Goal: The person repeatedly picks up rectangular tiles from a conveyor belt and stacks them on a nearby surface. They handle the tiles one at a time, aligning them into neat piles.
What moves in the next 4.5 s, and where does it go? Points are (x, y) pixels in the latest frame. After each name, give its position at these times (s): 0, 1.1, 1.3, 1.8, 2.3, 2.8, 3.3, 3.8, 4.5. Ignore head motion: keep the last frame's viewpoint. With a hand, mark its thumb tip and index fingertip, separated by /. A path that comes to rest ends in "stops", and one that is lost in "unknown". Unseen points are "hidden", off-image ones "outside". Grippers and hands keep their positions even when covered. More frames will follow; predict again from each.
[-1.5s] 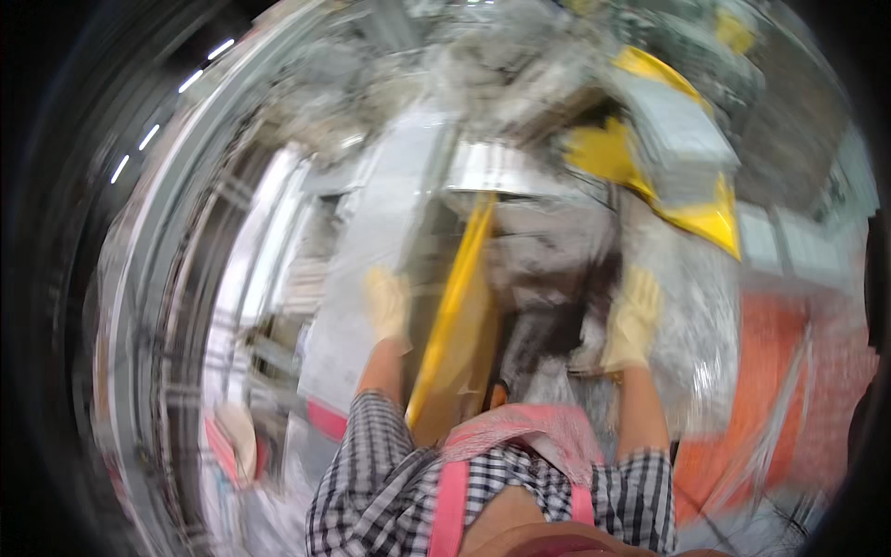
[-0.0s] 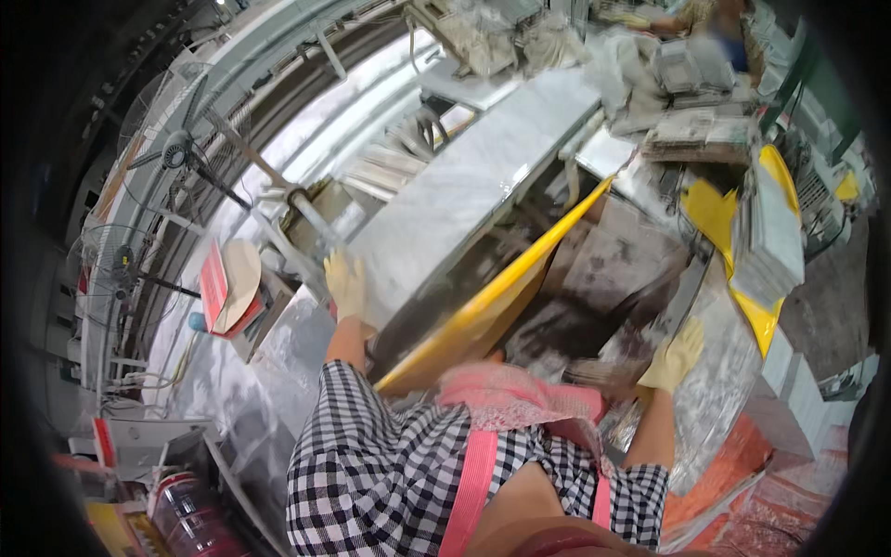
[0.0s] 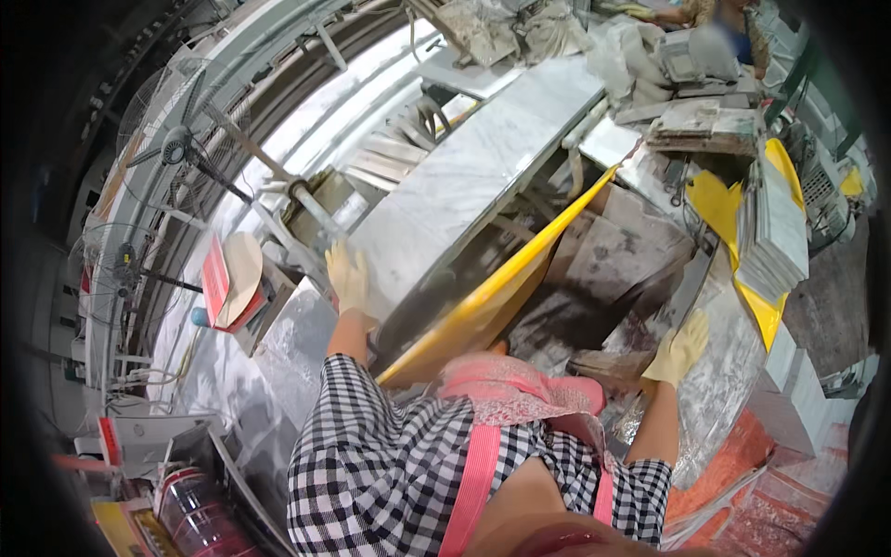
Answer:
square white marble tile: (388, 259) (367, 261) (368, 252) (364, 256) (364, 258) (362, 260) (357, 269) (355, 266) (360, 273)
left hand: (365, 256)/(344, 238) (344, 253)/(327, 246) (342, 250)/(323, 244) (338, 252)/(320, 246) (338, 254)/(320, 248) (335, 257)/(319, 251) (332, 263)/(316, 257) (330, 268)/(321, 275) (332, 290)/(343, 287)
right hand: (676, 332)/(700, 308) (671, 322)/(696, 307) (714, 303)/(731, 302) (731, 259)/(720, 270) (714, 228)/(706, 239) (727, 424)/(720, 401) (625, 231)/(619, 237) (597, 321)/(584, 320) (617, 390)/(600, 383)

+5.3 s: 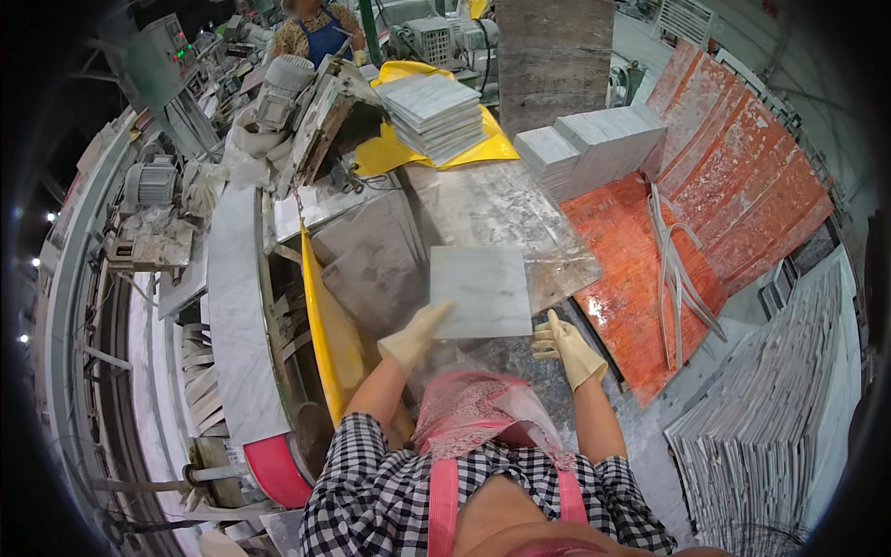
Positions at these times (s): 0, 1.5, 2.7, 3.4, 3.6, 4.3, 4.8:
square white marble tile: (479, 292) (496, 281) hidden hidden hidden hidden hidden
square white marble tile: (253, 404) (253, 422) (489, 280) (514, 275) (524, 270) (525, 275) (491, 285)
square white marble tile: (239, 331) (239, 331) (239, 331) (239, 331) (239, 331) (226, 351) (236, 308)
left hand: (452, 298)/(461, 304) (218, 412)/(219, 412) (447, 254)/(447, 261) (370, 222)/(363, 229) (257, 343)/(253, 337) (199, 358)/(195, 360) (197, 310)/(203, 312)
right hand: (552, 310)/(540, 326) (535, 301)/(522, 322) (554, 288)/(535, 308) (548, 288)/(545, 300) (553, 285)/(548, 303) (553, 291)/(562, 307) (541, 307)/(523, 317)

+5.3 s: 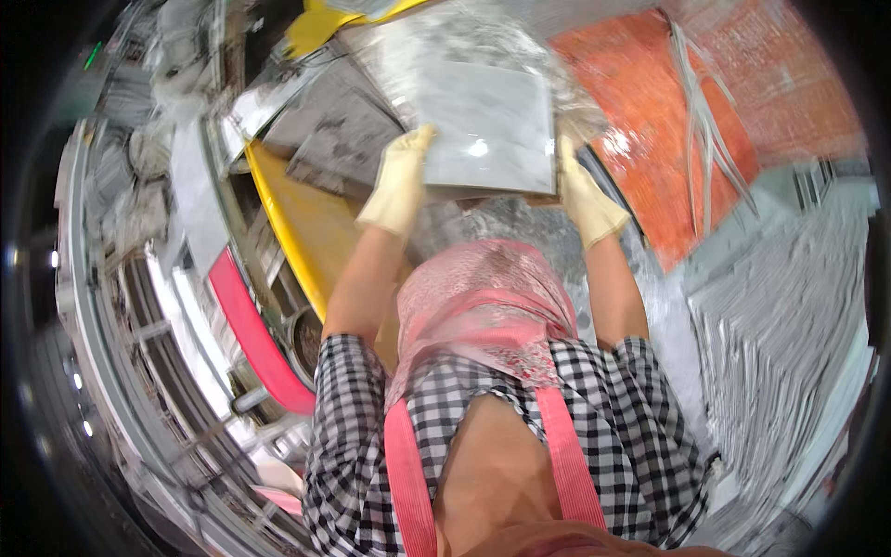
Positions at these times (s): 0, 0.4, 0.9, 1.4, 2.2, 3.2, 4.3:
square white marble tile: (484, 127) (523, 123) (527, 125) (536, 126) hidden hidden hidden
square white marble tile: (205, 237) (205, 237) (205, 237) (203, 243) (502, 130) (539, 131) (534, 124)
square white marble tile: hidden (195, 189) (195, 189) (195, 189) (195, 189) (186, 196) (308, 123)
left hand: (432, 125)/(442, 133) (492, 118)/(474, 135) (241, 248)/(251, 243) (223, 242)/(239, 247) (449, 140)/(457, 150) (207, 206)/(218, 202) (277, 160)/(283, 176)
right hand: (564, 134)/(534, 158) (576, 138)/(574, 157) (583, 140)/(577, 160) (587, 144)/(585, 161) (601, 142)/(567, 155) (600, 151)/(589, 174) (605, 140)/(582, 151)

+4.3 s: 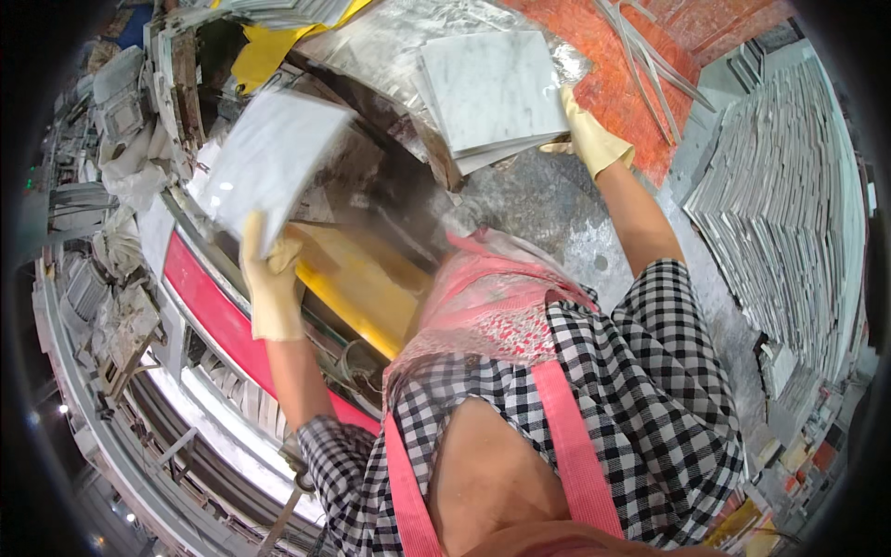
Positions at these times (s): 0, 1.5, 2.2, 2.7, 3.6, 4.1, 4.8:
square white marble tile: (271, 164) (514, 77) (545, 83) (494, 78) hidden hidden hidden
square white marble tile: (154, 234) (150, 244) (152, 252) (209, 229) (492, 92) (493, 94) (490, 101)
left hand: (253, 213)/(264, 227) (168, 244)/(175, 236) (158, 252)/(173, 255) (207, 268)/(224, 259) (430, 129)/(403, 167) (354, 109)/(340, 112) (441, 146)/(406, 136)
right hand: (565, 83)/(545, 101) (571, 89)/(566, 101) (598, 101)/(587, 110) (544, 88)/(551, 106) (533, 116)/(520, 123) (538, 106)/(528, 124) (532, 108)/(532, 131)

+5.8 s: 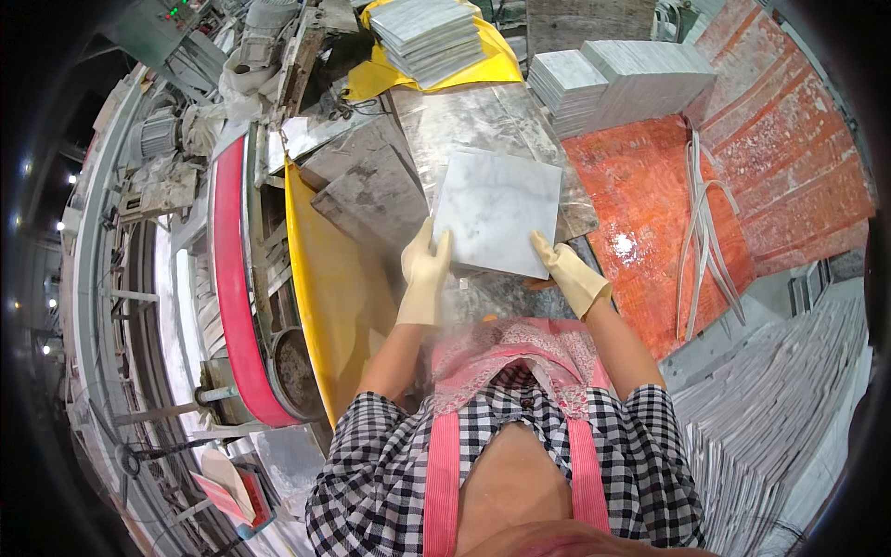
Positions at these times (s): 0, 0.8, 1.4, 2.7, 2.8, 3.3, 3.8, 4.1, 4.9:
square white marble tile: (497, 213) (492, 216) (495, 219) (483, 226) (483, 232) (486, 228) (485, 222) (483, 224) (491, 224)
left hand: (446, 232)/(428, 218) (470, 169)/(465, 147) (481, 155)/(469, 163) (445, 176)/(421, 150) (440, 189)/(420, 169) (447, 174)/(433, 158) (448, 166)/(431, 144) (382, 251)/(390, 248) (485, 249)/(504, 269)
right hand: (535, 235)/(531, 256) (533, 241)/(531, 263) (531, 247)/(530, 262) (538, 216)/(561, 206) (527, 206)/(558, 187) (532, 220)/(551, 190) (530, 213)/(540, 189) (535, 213)/(547, 194) (476, 162)/(492, 153)

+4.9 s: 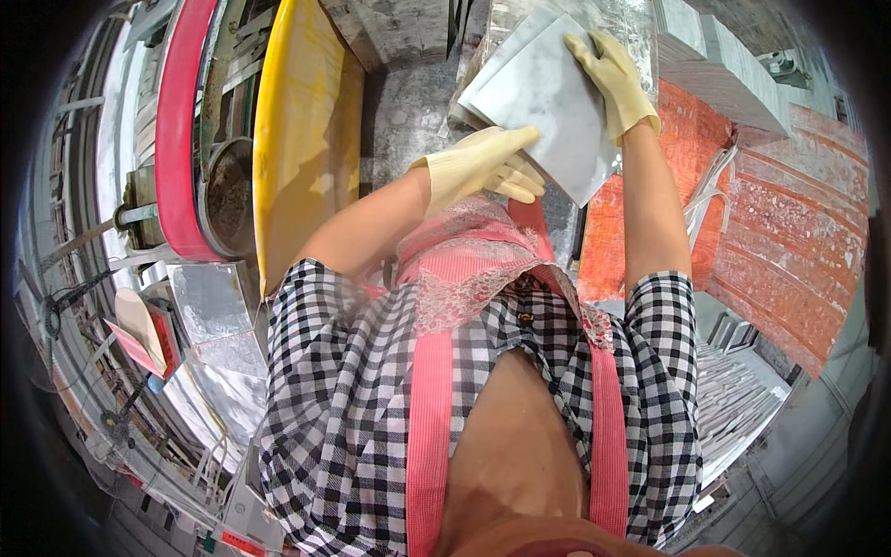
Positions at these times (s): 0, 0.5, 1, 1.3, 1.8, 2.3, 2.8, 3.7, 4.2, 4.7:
square white marble tile: (546, 107) (548, 102) (551, 95) (550, 98) (554, 101) (558, 106) (551, 99) (558, 174) (566, 180) (656, 225)
left hand: (538, 134)/(536, 160) (518, 63)/(489, 21) (522, 62)/(510, 43) (524, 62)/(506, 39) (509, 66)/(501, 44) (510, 82)/(470, 56) (498, 74)/(461, 84) (525, 178)/(514, 172) (542, 171)/(519, 156) (665, 213)/(638, 192)
right hand: (564, 38)/(579, 38) (565, 40)/(583, 31) (616, 113)/(632, 105) (606, 106)/(631, 96) (613, 114)/(631, 99) (630, 144)/(633, 131) (594, 148)/(560, 144) (607, 203)/(577, 201) (621, 181)/(584, 172) (691, 237)/(666, 228)

